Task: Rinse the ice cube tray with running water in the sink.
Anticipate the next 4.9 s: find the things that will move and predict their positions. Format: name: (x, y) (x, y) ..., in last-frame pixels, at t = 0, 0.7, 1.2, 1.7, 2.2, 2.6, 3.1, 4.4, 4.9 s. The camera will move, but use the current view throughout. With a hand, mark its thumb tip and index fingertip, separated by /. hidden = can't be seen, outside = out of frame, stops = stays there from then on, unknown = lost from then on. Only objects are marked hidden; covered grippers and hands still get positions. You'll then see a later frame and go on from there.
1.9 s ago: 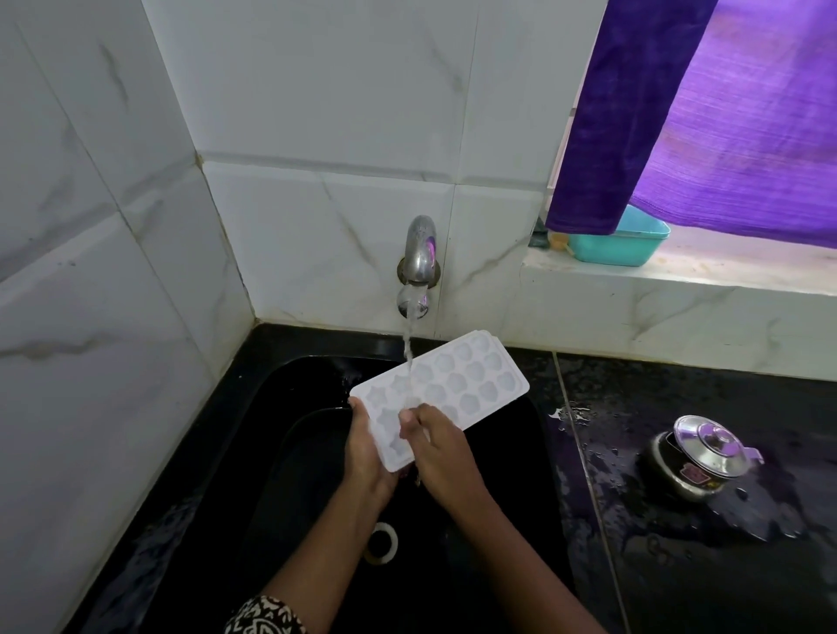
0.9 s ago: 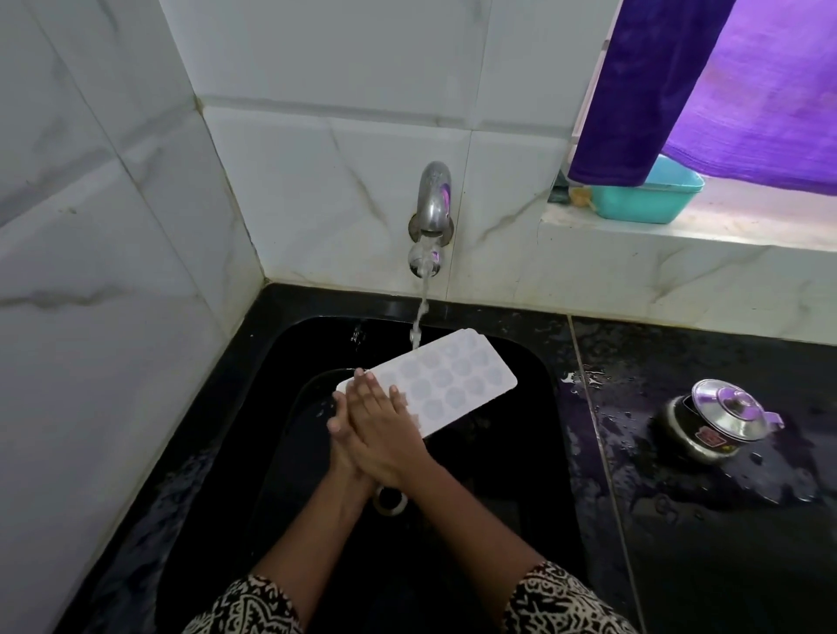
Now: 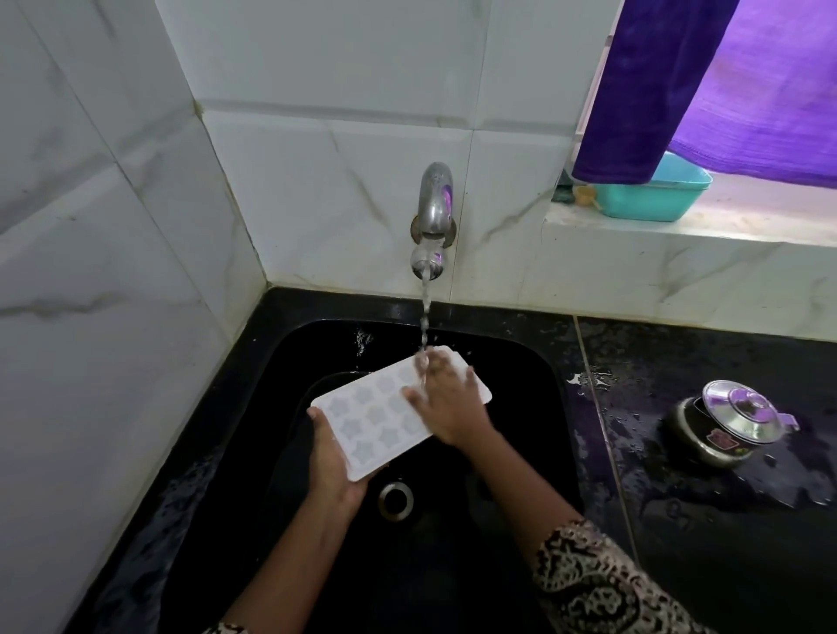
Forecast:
white ice cube tray: (402, 410) (437, 414) (471, 404) (352, 376) (449, 385) (484, 398) (356, 372) (304, 399) (307, 407)
left hand: (314, 403)/(365, 400) (349, 420)/(409, 432) (391, 392)/(410, 387) (271, 365)/(274, 348) (374, 413)/(384, 400) (401, 396)/(404, 383) (281, 363)/(277, 333) (213, 401)/(206, 394) (212, 416)/(212, 408)
right hand: (406, 386)/(420, 350) (495, 393)/(485, 369) (551, 426)/(554, 401) (425, 409)/(420, 400) (526, 381)/(519, 365) (564, 408)/(566, 382) (435, 404)/(437, 385) (440, 253)/(436, 272) (430, 241)/(401, 279)

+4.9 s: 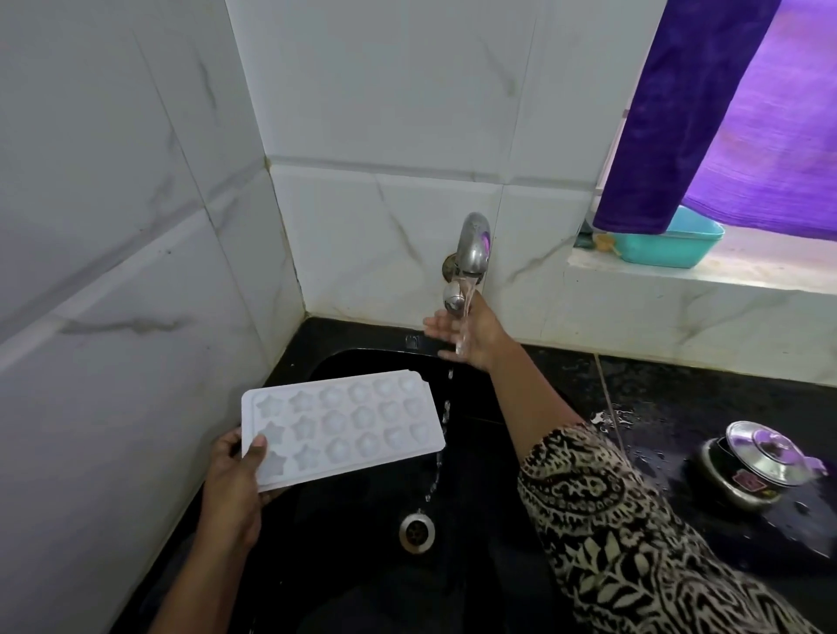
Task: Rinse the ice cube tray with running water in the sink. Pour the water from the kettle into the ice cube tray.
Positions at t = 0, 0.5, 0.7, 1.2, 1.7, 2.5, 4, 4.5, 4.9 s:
white ice cube tray: (343, 429) (401, 417) (423, 413) (447, 474) (439, 522) (450, 476) (805, 620) stops
left hand: (259, 432)/(257, 425) (327, 423)/(322, 409) (337, 417)/(343, 410) (388, 435)/(382, 432) (392, 485)/(381, 464) (384, 435)/(355, 405) outside/(685, 552) outside/(684, 553) outside/(685, 551)
right hand: (463, 279)/(434, 313) (493, 421)/(478, 414) (534, 414)/(511, 424) (500, 474)/(515, 472) (499, 512)/(523, 511) (531, 480)/(562, 456) outside (820, 453)/(810, 475) (782, 459)/(828, 487)

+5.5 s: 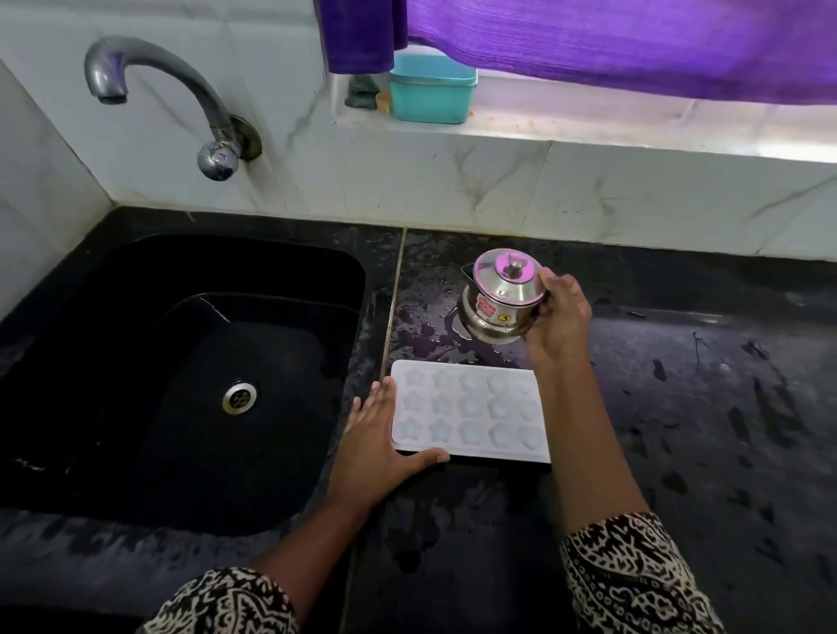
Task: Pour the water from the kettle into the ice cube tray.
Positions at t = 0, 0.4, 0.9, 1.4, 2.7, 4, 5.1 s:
small steel kettle with lid: (501, 295) (501, 344) (482, 366) (473, 363) (472, 359) (470, 354) (503, 366)
left hand: (453, 456)/(391, 368) (435, 464)/(387, 364) (423, 450)/(389, 363) stops
right hand: (538, 273)/(554, 290) (535, 319)/(552, 339) (507, 340)/(529, 359) (490, 331)/(510, 345) (490, 324)/(502, 337) (490, 321)/(502, 334) (520, 328)/(534, 340)

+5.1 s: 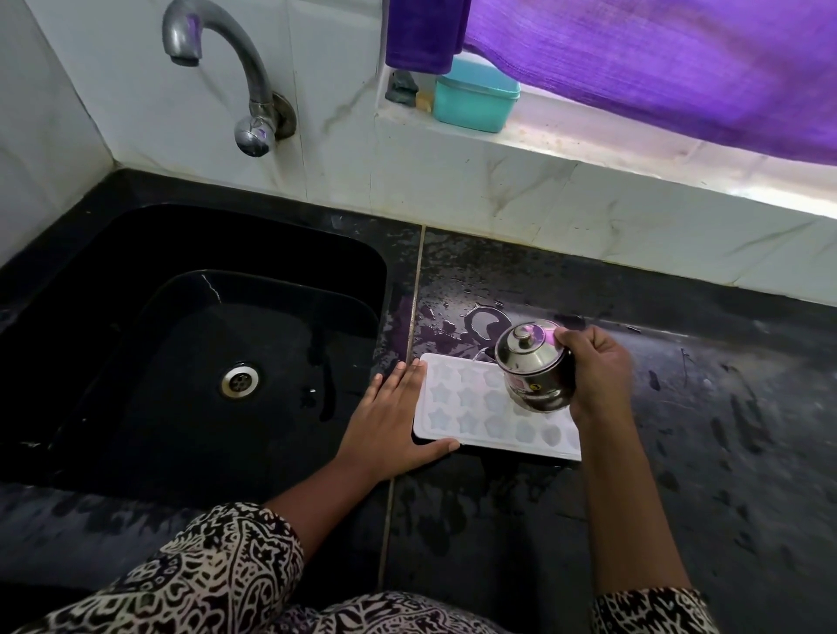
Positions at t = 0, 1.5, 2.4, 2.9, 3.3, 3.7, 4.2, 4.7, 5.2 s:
small steel kettle with lid: (536, 366) (540, 362) (572, 371) (572, 371) (572, 371) (571, 371) (572, 371) (571, 369) (580, 362)
right hand: (558, 332)/(575, 344) (565, 332)/(579, 344) (596, 339)/(612, 353) (597, 337)/(614, 350) (596, 337)/(613, 350) (595, 335)/(611, 349) (596, 334)/(610, 346) (594, 333)/(613, 347) (608, 330)/(624, 343)

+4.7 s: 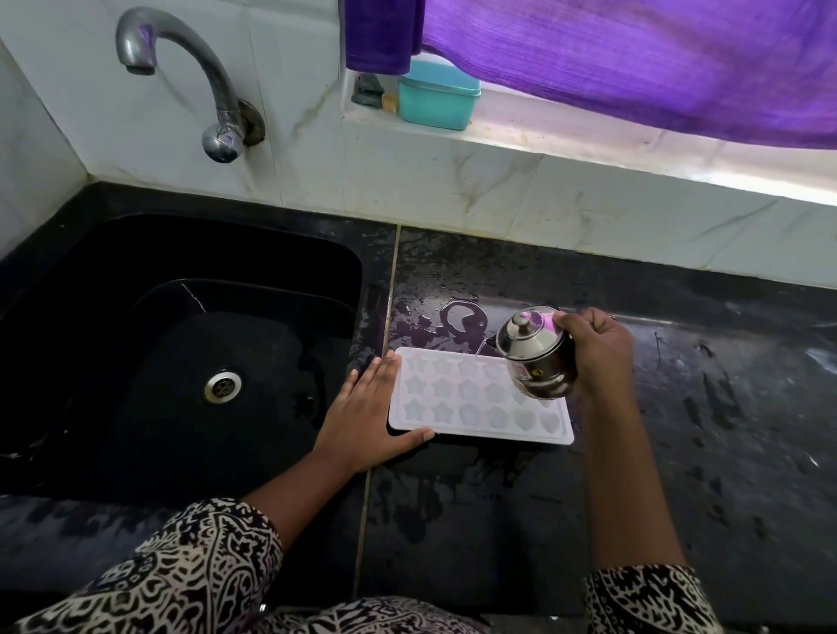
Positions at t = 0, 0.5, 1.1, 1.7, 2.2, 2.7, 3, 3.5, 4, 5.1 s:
small steel kettle with lid: (536, 353) (545, 345) (553, 344) (572, 351) (576, 351) (575, 351) (575, 351) (575, 350) (576, 349) (602, 357)
right hand: (556, 316)/(573, 328) (570, 314)/(585, 325) (576, 315)/(592, 325) (591, 318)/(612, 328) (591, 312)/(610, 326) (589, 313)/(608, 327) (589, 311)/(609, 327) (588, 309)/(608, 325) (590, 308)/(613, 324) (618, 321)/(640, 335)

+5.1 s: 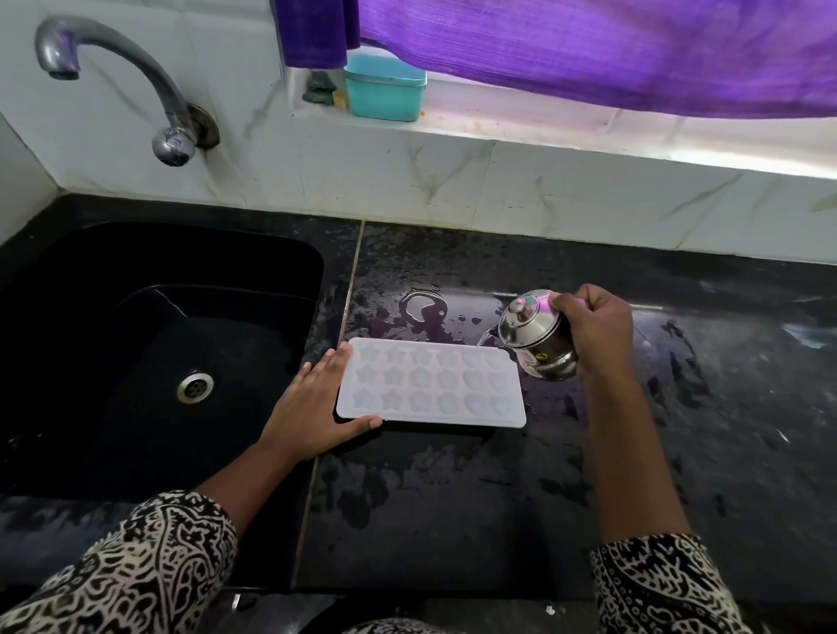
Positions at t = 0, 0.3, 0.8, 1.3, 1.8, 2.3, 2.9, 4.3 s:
small steel kettle with lid: (540, 335) (540, 334) (538, 333) (537, 331) (537, 331) (544, 328) (540, 333) (568, 339)
right hand: (554, 298)/(573, 311) (553, 296)/(570, 309) (551, 295)/(575, 309) (551, 292)/(569, 305) (551, 292)/(568, 304) (567, 293)/(586, 306) (558, 294)/(579, 308) (585, 297)/(600, 311)

